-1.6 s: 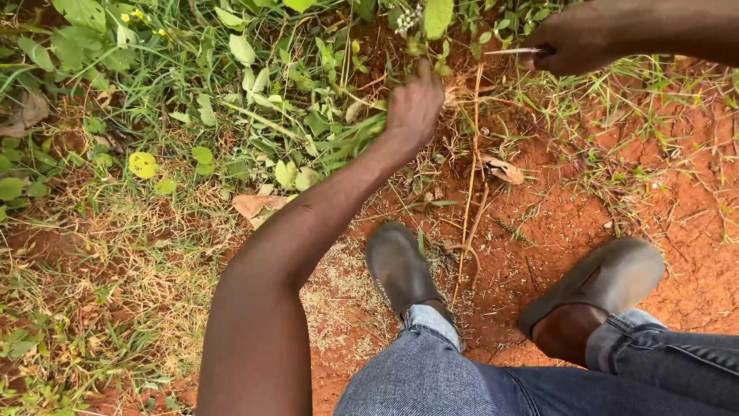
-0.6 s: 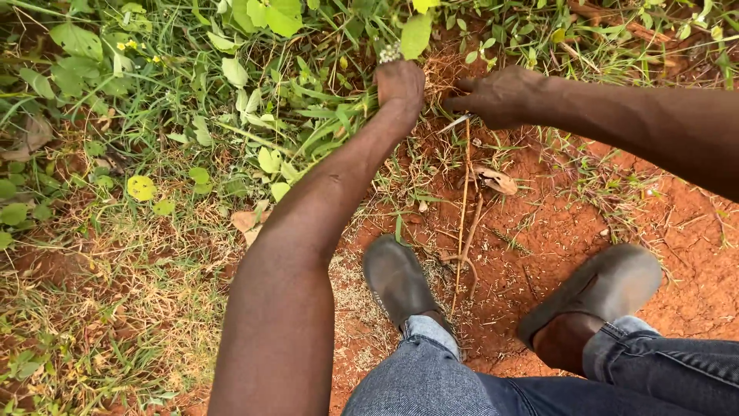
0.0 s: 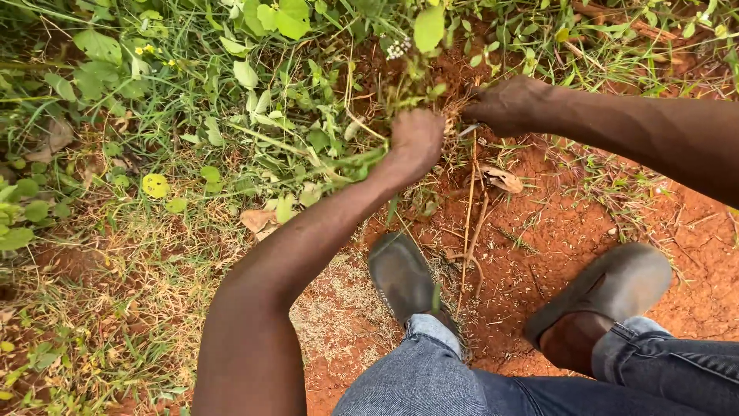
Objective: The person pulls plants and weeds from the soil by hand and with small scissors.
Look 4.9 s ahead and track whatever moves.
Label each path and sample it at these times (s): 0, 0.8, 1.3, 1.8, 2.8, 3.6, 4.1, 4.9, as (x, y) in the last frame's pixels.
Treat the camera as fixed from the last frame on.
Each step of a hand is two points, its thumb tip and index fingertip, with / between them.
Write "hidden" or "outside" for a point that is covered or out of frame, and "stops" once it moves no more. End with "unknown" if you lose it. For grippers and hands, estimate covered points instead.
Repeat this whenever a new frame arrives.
small black-handled scissors: (471, 128) (491, 128) (492, 129) (524, 133) (498, 121) (506, 81) (497, 101) (508, 98)
bunch of weeds with brown roots: (404, 136) (369, 117) (367, 115) (446, 216) (446, 188) (452, 218) (446, 180) (471, 168)
left hand: (412, 124)/(413, 136) (373, 96)/(373, 85) (368, 92)/(364, 76) (470, 209)/(472, 191) (441, 184)/(455, 149) (481, 220)/(495, 214) (454, 174)/(464, 160) (476, 151)/(489, 136)
right hand: (487, 114)/(461, 119) (517, 104)/(465, 116) (514, 101)/(466, 120) (546, 108)/(516, 125) (512, 99)/(494, 102) (513, 95)/(540, 97) (504, 113)/(516, 114) (520, 101)/(519, 103)

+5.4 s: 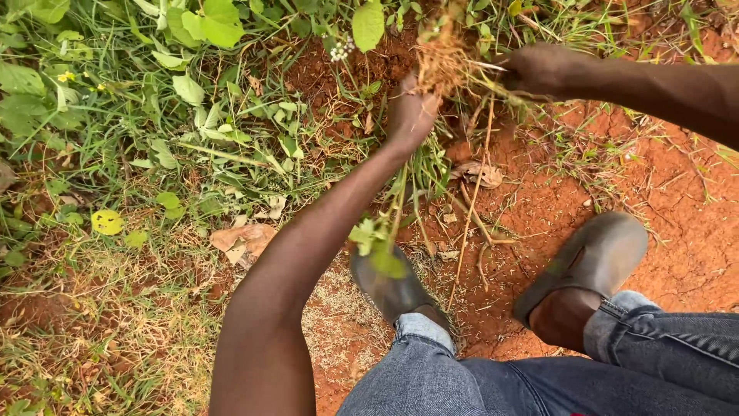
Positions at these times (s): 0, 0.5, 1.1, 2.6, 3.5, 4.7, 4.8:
small black-handled scissors: (494, 67) (495, 99) hidden hidden hidden hidden hidden
bunch of weeds with brown roots: (427, 121) (440, 81) (436, 61) (457, 89) (496, 128) (485, 116) (485, 117)
left hand: (443, 94)/(428, 71) (439, 43)/(423, 35) (442, 6)/(438, 8) (471, 54)/(463, 67) (490, 128)/(505, 113) (475, 93)/(490, 82) (476, 99)/(489, 90)
right hand: (512, 79)/(496, 73) (509, 97)/(509, 94) (521, 125)/(538, 123) (541, 144)/(542, 134) (548, 162)/(536, 155) (558, 167)/(546, 153) (558, 167)/(544, 154)

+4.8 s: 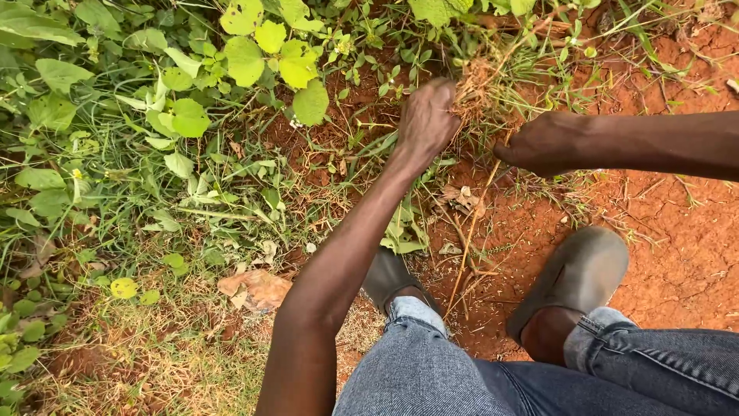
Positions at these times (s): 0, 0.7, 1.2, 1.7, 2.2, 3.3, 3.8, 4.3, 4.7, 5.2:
small black-handled scissors: hidden hidden hidden hidden hidden hidden hidden (490, 159) (407, 113) (365, 96)
bunch of weeds with brown roots: (450, 125) (421, 140) (368, 150) (379, 116) (373, 108) (366, 109) (352, 104) (359, 106) (365, 113) (342, 146)
left hand: (438, 110)/(447, 100) (414, 139)/(408, 107) (367, 141)/(379, 121) (370, 90)/(379, 69) (358, 72)/(363, 58) (355, 84)/(359, 75) (339, 80)/(348, 75) (346, 94)/(353, 78) (354, 83)/(353, 76) (362, 72)/(372, 83)
right hand: (528, 158)/(513, 148) (526, 154)/(509, 145) (525, 154)/(512, 146) (530, 161)/(519, 155) (528, 164)/(520, 158) (536, 165)/(525, 157) (536, 163)/(523, 156) (507, 157)/(519, 145) (439, 104)/(430, 86) (382, 88)/(363, 69)

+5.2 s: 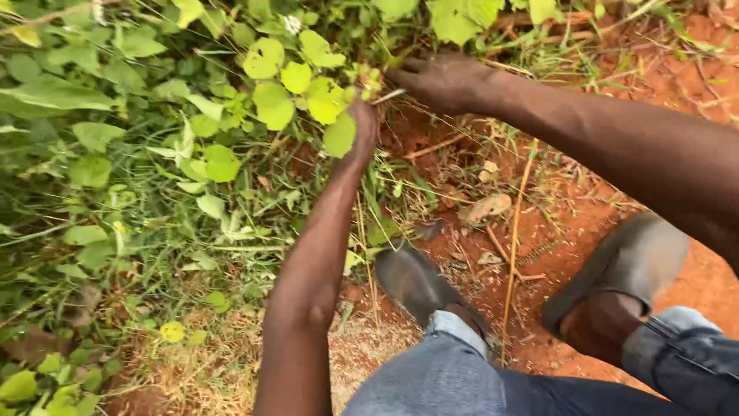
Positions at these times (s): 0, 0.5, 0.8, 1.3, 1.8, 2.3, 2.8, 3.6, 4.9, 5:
small black-handled scissors: (395, 94) (414, 56) (429, 47) (428, 40) (434, 39) (443, 33) (440, 34) (439, 24) (445, 71) (445, 71)
bunch of weeds with brown roots: (369, 144) (396, 124) (404, 131) (387, 101) (391, 95) (410, 123) (411, 124) (402, 133) (387, 127) (387, 127)
left hand: (390, 70)/(400, 81) (419, 112)/(411, 108) (394, 116)/(403, 97) (378, 52)/(376, 58) (403, 72)/(397, 77) (410, 111)/(412, 114) (407, 119)/(408, 98) (403, 126)/(409, 98) (382, 128)/(381, 135) (383, 128)/(380, 135)
right hand: (412, 85)/(392, 66) (435, 59)/(426, 54) (452, 52)/(420, 38) (452, 50)/(449, 49) (460, 55)/(456, 53) (467, 43)/(453, 32) (461, 39)/(455, 42) (467, 47)/(455, 33) (480, 55)/(468, 47) (479, 52)/(469, 48)

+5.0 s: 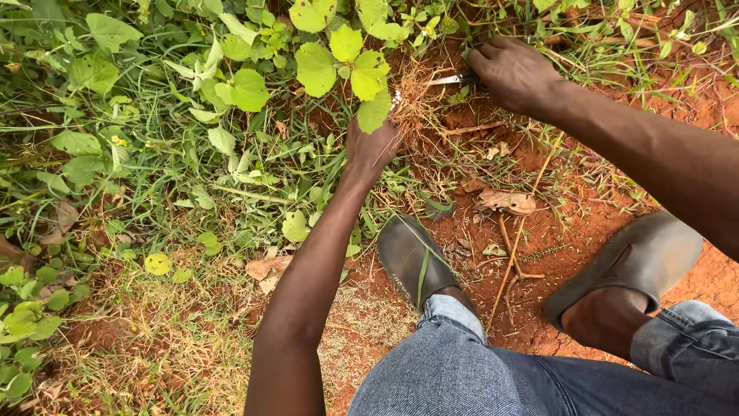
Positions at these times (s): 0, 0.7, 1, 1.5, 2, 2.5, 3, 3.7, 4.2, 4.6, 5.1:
small black-handled scissors: (456, 80) (474, 61) (459, 69) (466, 63) (455, 82) (466, 77) (465, 76) (448, 70) (430, 67) (423, 57) (428, 94)
bunch of weeds with brown roots: (393, 127) (381, 128) (384, 131) (389, 139) (324, 186) (373, 121) (368, 104) (389, 131) (378, 119) (384, 127) (356, 132)
left hand: (388, 128)/(385, 135) (384, 127)/(376, 116) (380, 128)/(380, 126) (383, 143)/(384, 149) (315, 173)/(325, 153) (382, 94)/(385, 82) (356, 88)/(359, 95) (373, 116)/(366, 108) (382, 107)/(381, 119) (386, 114)/(389, 124) (356, 109)/(363, 111)
right hand: (492, 65)/(483, 60) (486, 83)/(477, 80) (467, 77)/(463, 87) (468, 62)/(463, 67) (478, 102)/(476, 97) (488, 94)/(477, 79) (484, 95)/(480, 72) (463, 83)/(464, 89) (434, 88)/(430, 94) (423, 79)/(421, 81) (430, 94)/(425, 106)

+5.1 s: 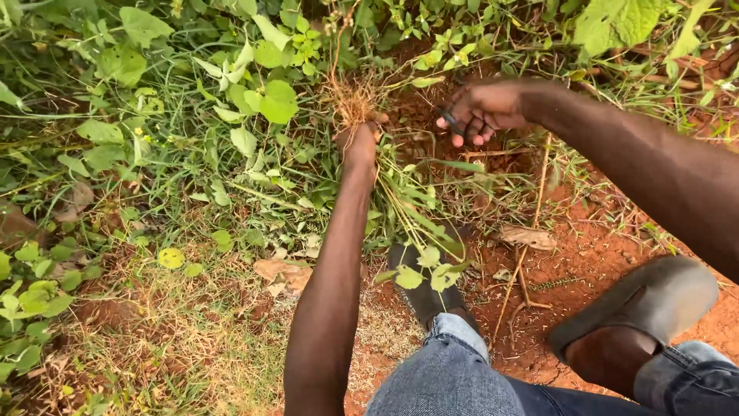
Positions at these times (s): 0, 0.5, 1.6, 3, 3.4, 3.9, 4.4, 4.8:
small black-handled scissors: (448, 118) (431, 120) (404, 124) (429, 128) (433, 85) (404, 97) (406, 104) (399, 101)
bunch of weeds with brown roots: (372, 144) (378, 139) (380, 147) (395, 158) (377, 133) (399, 129) (409, 133) (402, 129)
left hand: (375, 123)/(381, 126) (380, 119)/(389, 119) (378, 127)/(386, 138) (387, 139)/(393, 145) (372, 108)/(384, 114) (386, 95)/(395, 90) (387, 95)/(398, 90) (378, 97)/(380, 98)
right hand: (449, 119)/(443, 129) (427, 117)/(424, 135) (398, 121)/(403, 133) (426, 135)/(426, 143) (426, 99)/(430, 106) (406, 120)/(410, 108) (396, 131)/(404, 130) (395, 127)/(396, 120)

